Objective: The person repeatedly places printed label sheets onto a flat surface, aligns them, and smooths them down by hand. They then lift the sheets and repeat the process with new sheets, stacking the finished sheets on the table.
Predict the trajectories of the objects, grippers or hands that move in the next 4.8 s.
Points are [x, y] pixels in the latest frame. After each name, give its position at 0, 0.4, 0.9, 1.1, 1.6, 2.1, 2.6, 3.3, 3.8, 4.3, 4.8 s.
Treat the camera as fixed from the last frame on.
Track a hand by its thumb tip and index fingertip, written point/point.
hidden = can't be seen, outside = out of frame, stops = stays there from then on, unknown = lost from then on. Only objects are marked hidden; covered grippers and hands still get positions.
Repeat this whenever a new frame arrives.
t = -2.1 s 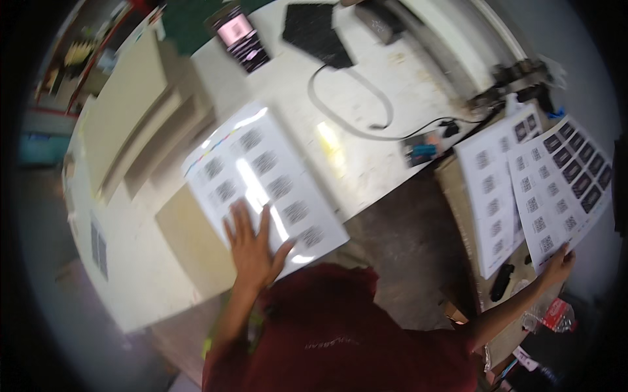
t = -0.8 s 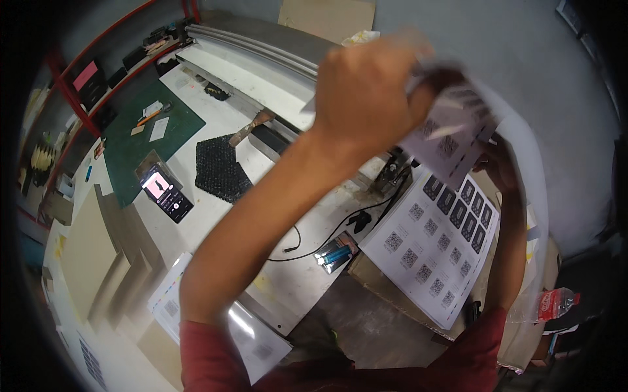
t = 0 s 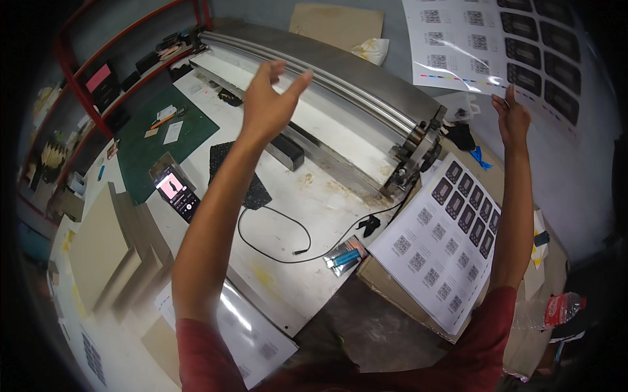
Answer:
printed QR label sheet: [500, 47] [397, 40] [294, 95] [242, 105] [94, 327] [191, 348] [198, 343] [185, 374] stops
tan cardboard sheet: [98, 245] [98, 245] [98, 245] [98, 245] [98, 245] [98, 245] [101, 253] [240, 302] [229, 314] stops
left hand: [309, 74]/[281, 64] [322, 100]/[308, 103] [248, 116]/[248, 113] [187, 111]/[193, 104] unknown
right hand: [509, 86]/[501, 92] [425, 65]/[422, 77] [390, 124]/[398, 111] [348, 139]/[343, 116] [262, 120]/[233, 81] [188, 274]/[181, 267] [118, 272]/[102, 257] [270, 294]/[271, 268] [261, 295]/[256, 276] [257, 294]/[253, 276] [259, 299]/[259, 281]

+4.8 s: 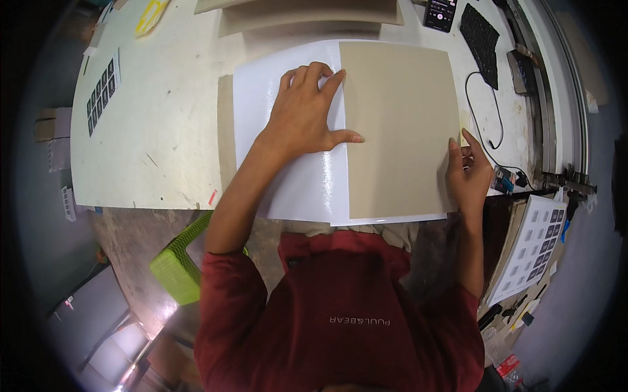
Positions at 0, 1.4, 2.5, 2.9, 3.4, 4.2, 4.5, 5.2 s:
printed QR label sheet: [332, 167] [399, 132] [387, 142] stops
printed QR label sheet: [530, 245] [530, 245] [530, 245] [534, 246] [536, 252] [611, 244] [541, 253] [544, 257]
left hand: [356, 138]/[340, 74] [393, 188]/[364, 125] [369, 174]/[332, 121] [439, 164]/[445, 123] [446, 143]/[428, 121] [494, 147]/[518, 128] [487, 146]/[509, 127] [499, 156]/[518, 138]
right hand: [454, 147]/[462, 133] [343, 132]/[338, 89] [529, 271]/[517, 290] [527, 272]/[519, 291] [535, 292]/[534, 303] [580, 306]/[580, 300] [532, 299]/[530, 302] [531, 296]/[533, 300]

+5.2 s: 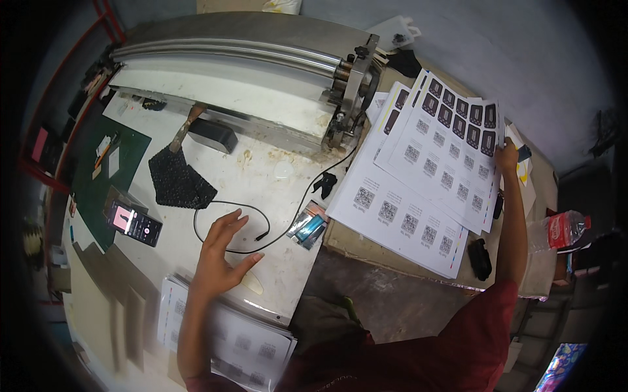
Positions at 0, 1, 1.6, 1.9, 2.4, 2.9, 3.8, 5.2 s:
printed QR label sheet: [449, 147] outside [207, 87] [94, 171] outside [206, 374] [214, 362] outside
tan cardboard sheet: [90, 314] [90, 314] [90, 314] [90, 314] [90, 314] [90, 314] [104, 339] [218, 340]
left hand: [259, 257]/[248, 219] [254, 93]/[246, 88] [158, 137]/[160, 130] [50, 215]/[58, 195] unknown
right hand: [499, 146]/[505, 142] outside [311, 84]/[313, 61] [247, 95]/[227, 86] [72, 260]/[45, 231] [175, 314]/[161, 313] [100, 310]/[87, 322] [229, 303]/[221, 284]

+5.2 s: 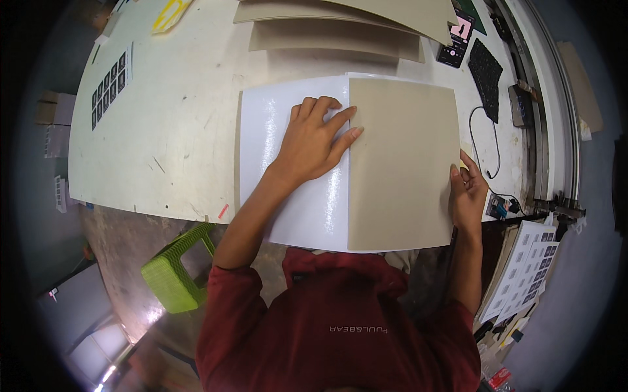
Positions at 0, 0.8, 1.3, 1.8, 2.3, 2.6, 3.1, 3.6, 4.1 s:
printed QR label sheet: [334, 184] [334, 184] [334, 184] [334, 184] [398, 162] [396, 164] [394, 161] [399, 175] [399, 168]
left hand: [355, 132]/[351, 110] [362, 153]/[349, 110] [362, 160]/[350, 110] [294, 244]/[248, 226] [397, 209]/[373, 147] [393, 211]/[369, 149] [388, 206]/[364, 149] [361, 148]/[333, 116] [336, 127]/[333, 113]
right hand: [453, 168]/[457, 152] [452, 166]/[456, 151] [438, 184]/[450, 166] [404, 204]/[417, 169] [484, 170]/[488, 140] [345, 133]/[339, 98] [403, 123]/[420, 86] [440, 188]/[457, 162] [447, 156]/[446, 136]

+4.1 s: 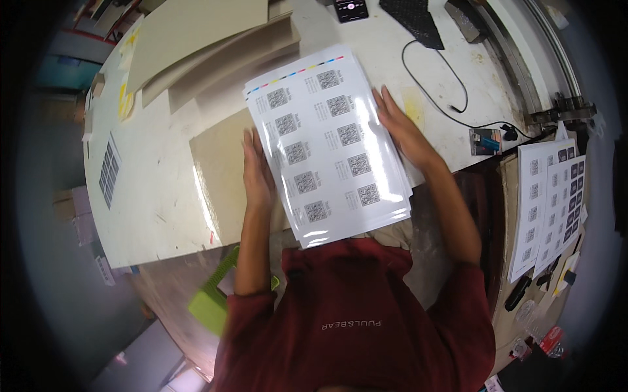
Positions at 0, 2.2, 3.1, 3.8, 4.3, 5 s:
printed QR label sheet: [561, 211] [561, 211] [561, 211] [554, 197] hidden [576, 40]
left hand: [248, 142]/[259, 126] [323, 72]/[300, 54] [314, 72]/[295, 50] [340, 92]/[345, 55] [477, 104]/[493, 77] [529, 23]/[517, 20]
right hand: [376, 114]/[382, 92] [373, 228]/[367, 233] [425, 240]/[428, 237] [564, 237]/[557, 240] unknown

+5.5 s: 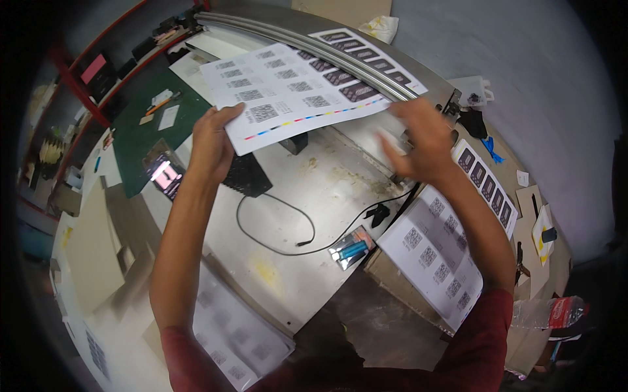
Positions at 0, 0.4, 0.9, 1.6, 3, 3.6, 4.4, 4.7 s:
printed QR label sheet: [309, 86] [153, 168] [151, 375] [198, 336] [163, 375] stops
tan cardboard sheet: [93, 245] [93, 245] [93, 245] [93, 245] [239, 316] [215, 321] stops
left hand: [243, 103]/[246, 99] [58, 185]/[62, 149] [120, 371]/[94, 346] [159, 346]/[148, 330] [150, 315]/[144, 306] [170, 316]/[164, 304] [178, 318]/[165, 303] [198, 331]/[165, 303]
right hand: [392, 125]/[401, 100] [381, 128]/[365, 106] [136, 269]/[109, 246] [175, 282]/[162, 273] [298, 324]/[293, 299] [270, 321]/[266, 296] [273, 317]/[269, 293] [274, 317]/[270, 293]

